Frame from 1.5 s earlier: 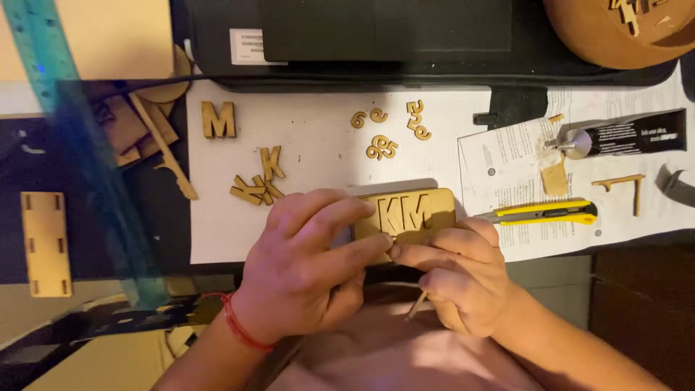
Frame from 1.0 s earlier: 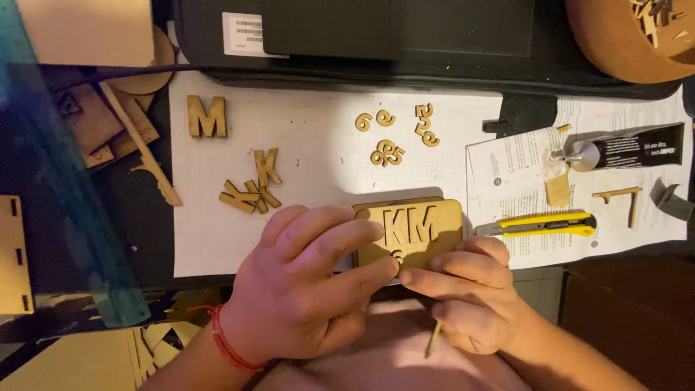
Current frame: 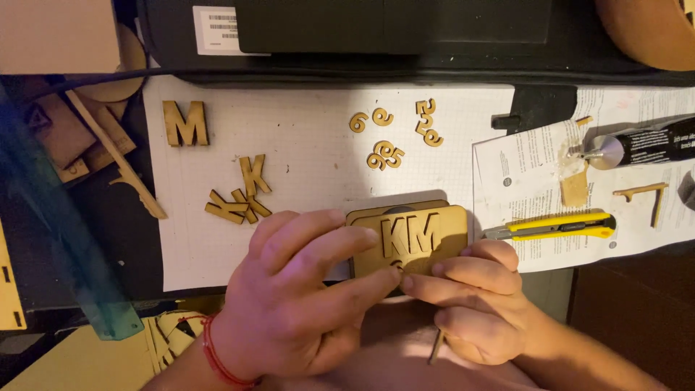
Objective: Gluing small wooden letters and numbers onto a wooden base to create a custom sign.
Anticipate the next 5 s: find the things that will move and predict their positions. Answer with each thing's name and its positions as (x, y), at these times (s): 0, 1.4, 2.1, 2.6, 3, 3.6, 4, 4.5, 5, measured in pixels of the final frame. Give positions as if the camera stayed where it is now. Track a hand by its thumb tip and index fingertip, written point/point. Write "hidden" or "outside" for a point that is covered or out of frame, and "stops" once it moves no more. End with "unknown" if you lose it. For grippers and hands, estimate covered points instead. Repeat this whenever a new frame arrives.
thin wooden glue stick: (437, 346) (433, 342) (423, 353) (440, 359) (430, 348) (674, 266) (598, 274) (576, 287) (553, 285)
left hand: (348, 302)/(393, 279) (359, 300)/(401, 280) (363, 295)/(405, 269) (355, 305)/(392, 284) (361, 297)/(400, 278) (353, 163)/(369, 135) (400, 174)/(391, 170) (397, 175)/(406, 142) (352, 120)/(368, 129)
right hand: (444, 316)/(449, 319) (465, 326)/(440, 320) (440, 322)/(450, 325) (450, 331)/(453, 329) (452, 326)/(454, 324) (681, 279)/(652, 265) (602, 282)/(594, 287) (584, 298)/(576, 297) (563, 291)/(553, 295)

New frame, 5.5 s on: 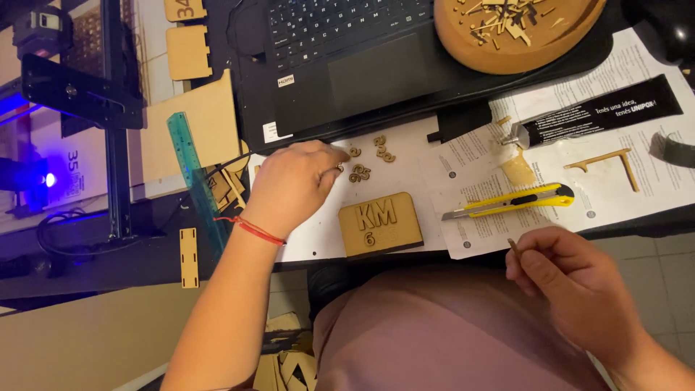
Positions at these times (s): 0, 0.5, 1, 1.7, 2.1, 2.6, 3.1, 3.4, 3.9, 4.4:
thin wooden glue stick: (515, 250) (515, 253) (524, 255) (532, 255) (498, 250) (492, 247) (470, 253) (454, 257) (450, 257) (461, 268)
small wooden number 5: (381, 151) (381, 151) (381, 151) hidden hidden hidden (436, 250) (443, 250) (446, 251) (451, 258)
small wooden number 6: (359, 169) (343, 170) hidden hidden (342, 165) stops
left hand: (328, 169)/(346, 160) (339, 175)/(351, 167) (341, 158)/(362, 162) (368, 154)/(378, 150) (446, 242)/(474, 242) (434, 269)/(461, 246) (431, 266)/(426, 242) (436, 272)/(436, 240) (438, 267)/(442, 241) (439, 271)/(448, 250)
right hand: (524, 254)/(518, 260) (525, 259)/(518, 263) (535, 261)/(527, 267) (543, 263)/(533, 273) (501, 253)/(488, 257) (493, 251)/(484, 253) (487, 269)/(493, 255) (478, 271)/(472, 254) (479, 266)/(468, 259) (487, 278)/(474, 271)

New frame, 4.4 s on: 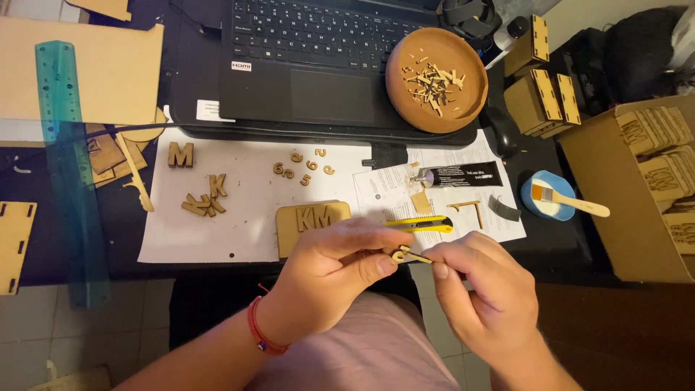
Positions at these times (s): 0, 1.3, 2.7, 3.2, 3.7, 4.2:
thin wooden glue stick: (418, 256) (426, 255) (421, 275) (424, 282) (423, 288) (421, 281)
small wooden number 5: (400, 254) (406, 254) (411, 265) (413, 278) (410, 277) (408, 276)
left hand: (394, 263)/(409, 242) (402, 264)/(413, 242) (409, 277)/(412, 249) (413, 286)/(417, 264) (411, 287)/(413, 261) (408, 281)/(412, 260)
right hand: (441, 262)/(426, 259) (449, 262)/(435, 255) (441, 282)/(440, 273) (447, 285)/(442, 274) (447, 295)/(442, 283) (445, 289)/(441, 278)

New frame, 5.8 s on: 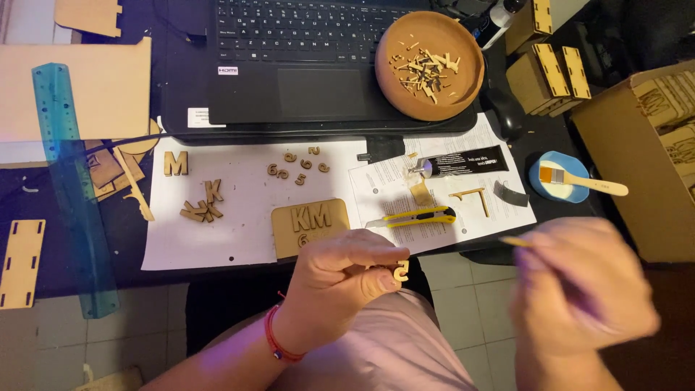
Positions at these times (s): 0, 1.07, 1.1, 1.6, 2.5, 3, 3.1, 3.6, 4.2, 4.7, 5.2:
thin wooden glue stick: (516, 241) (449, 282) (447, 284) (432, 283) (429, 278) (428, 269) (429, 268) (488, 226) (368, 275) (337, 274) (335, 272)
small wooden number 5: (401, 272) (405, 276) (406, 277) (406, 278) (401, 266) (408, 279) (408, 278) (355, 245) hidden hidden hidden
left hand: (400, 277)/(403, 254) (404, 284)/(407, 260) (405, 285)/(408, 260) (402, 286)/(408, 262) (398, 275)/(409, 253) (408, 288)/(417, 266) (406, 287)/(415, 264) (352, 259)/(357, 233) (309, 244)/(302, 252) (298, 243)/(301, 252) (312, 237)/(299, 248)
right hand: (524, 245)/(535, 240) (469, 276)/(468, 273) (469, 278)/(468, 275) (468, 284)/(459, 275) (449, 275)/(447, 268) (445, 268)/(446, 261) (446, 268)/(450, 260) (502, 227)/(503, 224) (377, 264)/(370, 264) (350, 266)/(348, 270) (348, 261)/(346, 266)

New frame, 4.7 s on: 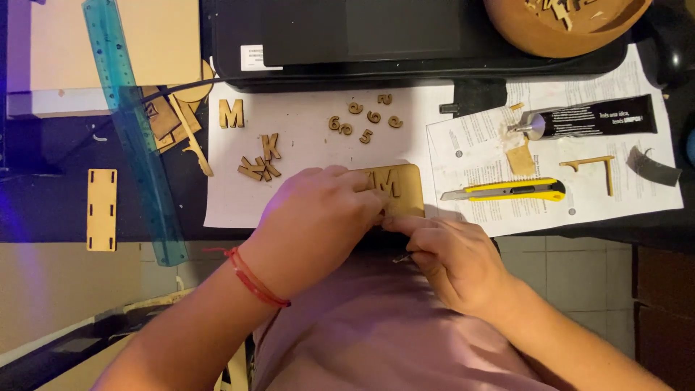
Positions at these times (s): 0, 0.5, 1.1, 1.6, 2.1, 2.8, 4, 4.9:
thin wooden glue stick: (403, 257) (399, 253) (393, 255) (392, 255) (385, 264) (382, 255) (390, 254) hidden
left hand: (359, 214)/(361, 226) (376, 210)/(360, 222) (344, 210)/(373, 197) (341, 206)/(371, 197) (340, 206)/(368, 198) (352, 209)/(369, 196) stops
right hand: (420, 251)/(416, 252) (416, 243)/(413, 247) (410, 248)/(406, 252) (409, 249)/(407, 251) (402, 252)/(402, 258) (400, 247)/(409, 258) (409, 242)/(410, 252) (408, 264)/(418, 266)

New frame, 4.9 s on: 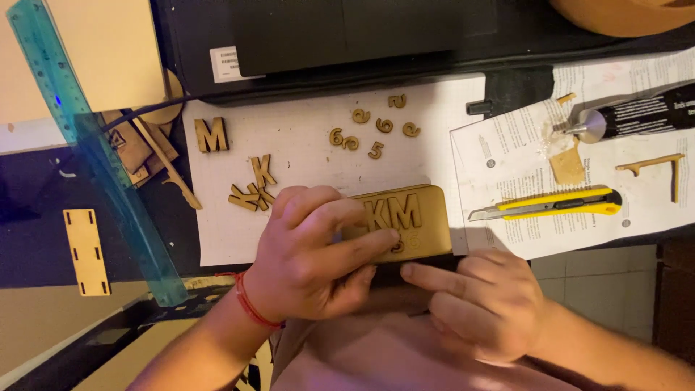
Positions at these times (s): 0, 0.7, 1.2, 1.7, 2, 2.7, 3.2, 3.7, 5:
thin wooden glue stick: hidden (416, 301) (415, 294) (415, 292) (415, 292) (414, 291) (500, 220) (585, 150) (608, 133)
left hand: (370, 261)/(392, 240) (358, 248)/(388, 235) (368, 250)/(391, 235) (373, 252)/(392, 234) (368, 248)/(389, 234) (371, 258)/(394, 236) (338, 215)/(344, 201) (297, 203)/(312, 219) (306, 216)/(299, 250)
right hand: (435, 317)/(446, 309) (432, 289)/(451, 300) (428, 289)/(443, 292) (428, 290)/(444, 292) (429, 289)/(444, 289) (432, 286)/(444, 290) (602, 215)/(590, 231) (603, 170)/(599, 157) (630, 149)/(613, 141)

